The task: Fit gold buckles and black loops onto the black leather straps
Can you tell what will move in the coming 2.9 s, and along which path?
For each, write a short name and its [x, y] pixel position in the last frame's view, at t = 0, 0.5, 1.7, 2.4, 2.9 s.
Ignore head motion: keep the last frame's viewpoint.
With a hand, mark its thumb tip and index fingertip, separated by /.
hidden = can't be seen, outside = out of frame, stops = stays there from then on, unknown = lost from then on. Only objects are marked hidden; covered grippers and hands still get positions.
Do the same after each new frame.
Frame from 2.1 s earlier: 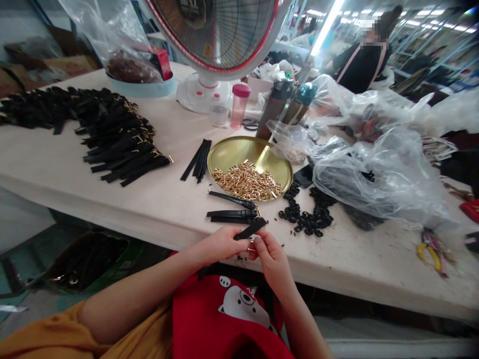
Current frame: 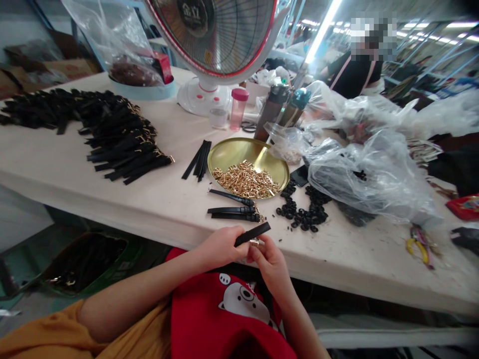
black leather strap: [249, 235] [252, 240] [264, 235] [269, 235] [281, 220]
gold buckle: [255, 242] [268, 233] [255, 233] hidden hidden
small black loop: hidden hidden hidden [314, 225] [293, 221]
left hand: [248, 245]/[243, 248] [248, 243]/[245, 251] [262, 241]/[249, 246] [269, 238]/[269, 235] [284, 221]/[281, 227]
right hand: [251, 247]/[251, 235] [271, 235]/[271, 229] [262, 237]/[261, 238] [315, 227]/[317, 225] [296, 223]/[296, 223]

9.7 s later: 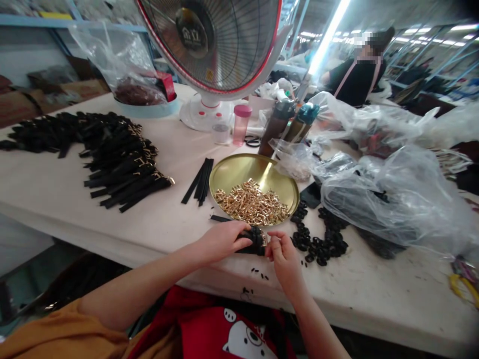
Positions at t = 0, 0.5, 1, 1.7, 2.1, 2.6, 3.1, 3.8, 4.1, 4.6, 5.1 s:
black leather strap: [245, 245] [238, 252] stops
gold buckle: [265, 240] [269, 252] stops
black leather strap: hidden [198, 178] [186, 185] [264, 293] [279, 280] [279, 289] [254, 297] [234, 263] [238, 273] [231, 274] [240, 274]
left hand: [251, 243]/[252, 237] [200, 187]/[197, 183] [195, 185]/[191, 192] [257, 308]/[259, 303] [254, 289]/[258, 287] [278, 306]/[289, 302] [276, 293]/[289, 287] [254, 245]/[254, 245] [258, 255]/[260, 252] [253, 256]/[256, 252] [262, 257]/[261, 257]
right hand: [273, 239]/[267, 238] [274, 256]/[272, 251] [279, 258]/[276, 251] [313, 271]/[309, 271] [328, 273]/[323, 274] [309, 278]/[306, 269] [294, 261]/[290, 255] [316, 216]/[315, 215] [329, 228]/[327, 227] [307, 229]/[306, 231] [312, 225]/[305, 219]

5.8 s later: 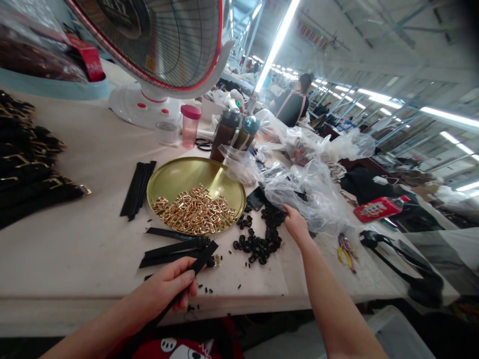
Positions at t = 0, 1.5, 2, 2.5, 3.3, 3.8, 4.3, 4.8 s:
black leather strap: [189, 277] [199, 279] [200, 283] [204, 270] [200, 308] [203, 281] [191, 257] [194, 269]
small black loop: hidden hidden hidden [248, 222] [203, 305] hidden hidden hidden
gold buckle: hidden hidden hidden hidden hidden hidden [224, 208] [201, 278]
left hand: [203, 272]/[203, 269] [206, 286]/[205, 288] [206, 292]/[204, 291] [207, 278]/[204, 285] [201, 320]/[206, 319] [194, 290]/[203, 271] [186, 267]/[181, 280] [197, 281]/[195, 283]
right hand: [288, 217]/[282, 206] [264, 215]/[264, 216] [260, 214]/[260, 211] [250, 224]/[248, 215] [204, 314]/[207, 299] [199, 289]/[198, 281] [224, 209]/[221, 210] [198, 281]/[198, 277]

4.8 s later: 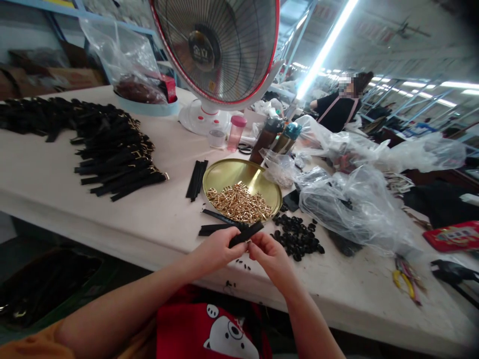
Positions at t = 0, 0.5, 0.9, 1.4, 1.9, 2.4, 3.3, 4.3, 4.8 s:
black leather strap: [244, 235] [238, 241] [238, 239] [240, 245] [237, 248] [239, 250] [245, 261] [244, 262] [248, 259]
gold buckle: [249, 242] [248, 245] [243, 259] [246, 255] [246, 258] [243, 262] stops
left hand: [247, 243]/[244, 246] [246, 250]/[241, 253] [244, 247]/[240, 252] [244, 254]/[243, 255] [244, 258]/[235, 265] [241, 262]/[236, 267] [242, 269]/[246, 271] [245, 274]/[244, 279] [246, 267]/[241, 273]
right hand: [248, 243]/[247, 242] [248, 253]/[245, 251] [239, 265]/[239, 262] [242, 263]/[246, 251] [247, 268]/[242, 267] [244, 270]/[244, 271] [248, 263]/[248, 262] [250, 262]/[245, 263] [250, 260]/[245, 262]

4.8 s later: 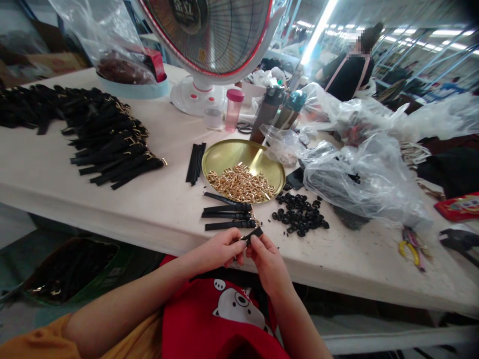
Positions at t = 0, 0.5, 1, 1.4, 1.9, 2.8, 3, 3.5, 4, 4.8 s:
black leather strap: [249, 236] [254, 245] [257, 249] [260, 238] [249, 226] [265, 237] [257, 238] [253, 239] [251, 237] [247, 263]
gold buckle: [244, 238] [246, 245] [248, 247] [250, 236] hidden hidden hidden hidden [249, 239] [249, 255]
small black loop: hidden hidden hidden hidden [329, 222] [302, 229] [268, 237] [260, 238] [256, 235] [248, 263]
left hand: [248, 244]/[243, 250] [250, 255]/[246, 259] [249, 251]/[244, 259] [255, 242]/[244, 248] [253, 230]/[248, 237] [266, 241]/[259, 249] [262, 242]/[256, 252] [255, 241]/[252, 251] [250, 242]/[256, 235] [245, 259]/[241, 252]
right hand: [251, 237]/[247, 240] [251, 247]/[250, 249] [254, 251]/[254, 254] [257, 240]/[257, 241] [330, 219]/[325, 220] [308, 229]/[301, 232] [275, 239]/[272, 242] [266, 236]/[263, 234] [260, 236]/[259, 239] [250, 262]/[247, 260]

